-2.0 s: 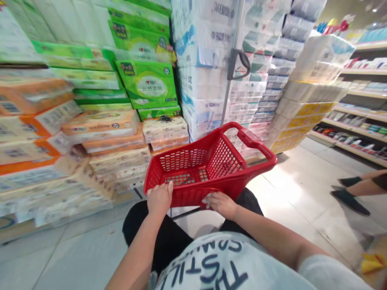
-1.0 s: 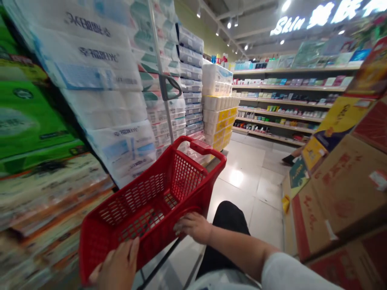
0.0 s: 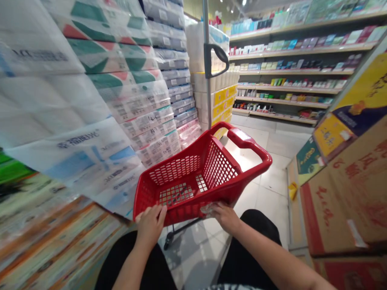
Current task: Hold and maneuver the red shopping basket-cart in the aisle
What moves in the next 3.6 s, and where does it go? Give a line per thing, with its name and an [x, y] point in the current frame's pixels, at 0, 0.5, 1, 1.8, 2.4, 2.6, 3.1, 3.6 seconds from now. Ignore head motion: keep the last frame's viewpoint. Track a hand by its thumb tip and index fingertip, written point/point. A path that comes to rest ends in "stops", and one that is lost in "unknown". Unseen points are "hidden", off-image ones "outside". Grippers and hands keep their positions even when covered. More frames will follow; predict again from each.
red shopping basket-cart: [197, 177] [206, 188] [202, 196] [202, 192] [195, 183] [193, 189] [204, 191] [207, 190]
crumpled whitish cleaning cloth: [207, 209] [212, 218] [204, 237] [210, 222] [209, 215] [211, 213] [203, 225] [212, 222]
left hand: [165, 209]/[164, 212] [174, 214]/[173, 217] [162, 225]/[163, 223] [171, 216]/[173, 211] [175, 207]/[173, 211] [174, 207]/[173, 212] [177, 213]/[179, 211] [180, 213]/[181, 214]
right hand: [211, 215]/[208, 214] [213, 225]/[212, 223] [204, 248]/[198, 239] [210, 225]/[206, 224] [214, 220]/[206, 217] [216, 222]/[208, 217] [212, 230]/[204, 226] [216, 229]/[209, 224]

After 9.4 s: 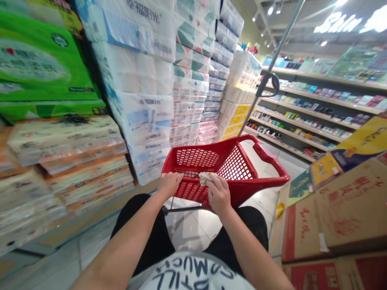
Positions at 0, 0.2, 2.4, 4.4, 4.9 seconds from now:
red shopping basket-cart: [219, 171] [214, 172] [202, 160] [210, 168] [210, 165]
crumpled whitish cleaning cloth: [205, 178] [207, 181] [220, 171] hidden [221, 175]
left hand: [183, 176]/[182, 180] [180, 178]/[182, 179] [217, 172]/[224, 167] [184, 167]/[183, 170] [219, 177]/[221, 169]
right hand: [208, 188]/[202, 183] [211, 186]/[206, 182] [260, 146]/[259, 146] [256, 151]/[259, 150] [261, 151]/[261, 149]

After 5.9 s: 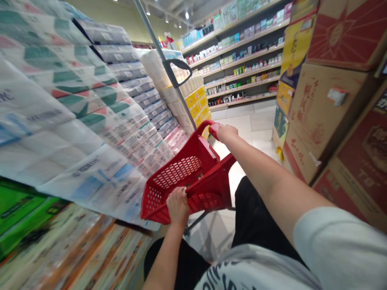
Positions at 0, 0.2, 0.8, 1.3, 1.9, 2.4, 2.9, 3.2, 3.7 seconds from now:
crumpled whitish cleaning cloth: [184, 191] [183, 192] [179, 195] [177, 197] [175, 198] hidden hidden hidden hidden
left hand: [184, 194]/[183, 187] [205, 182]/[201, 172] [181, 200]/[180, 191] [186, 190]/[185, 184] [177, 200]/[177, 192] [200, 182]/[199, 173] [169, 197]/[171, 193] [202, 181]/[201, 173] [176, 192]/[177, 191]

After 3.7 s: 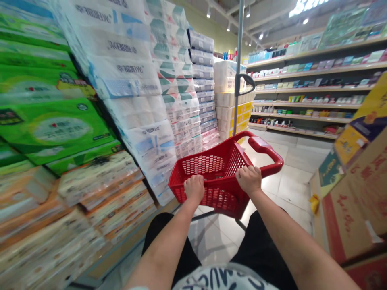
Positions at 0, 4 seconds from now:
left hand: [202, 180]/[202, 180] [227, 183]/[226, 175]

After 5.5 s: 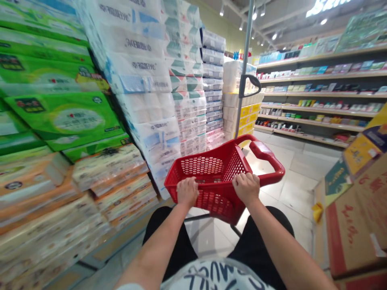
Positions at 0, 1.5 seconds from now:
left hand: [197, 185]/[196, 179] [195, 192]/[201, 182]
right hand: [236, 176]/[239, 183] [205, 189]/[205, 186]

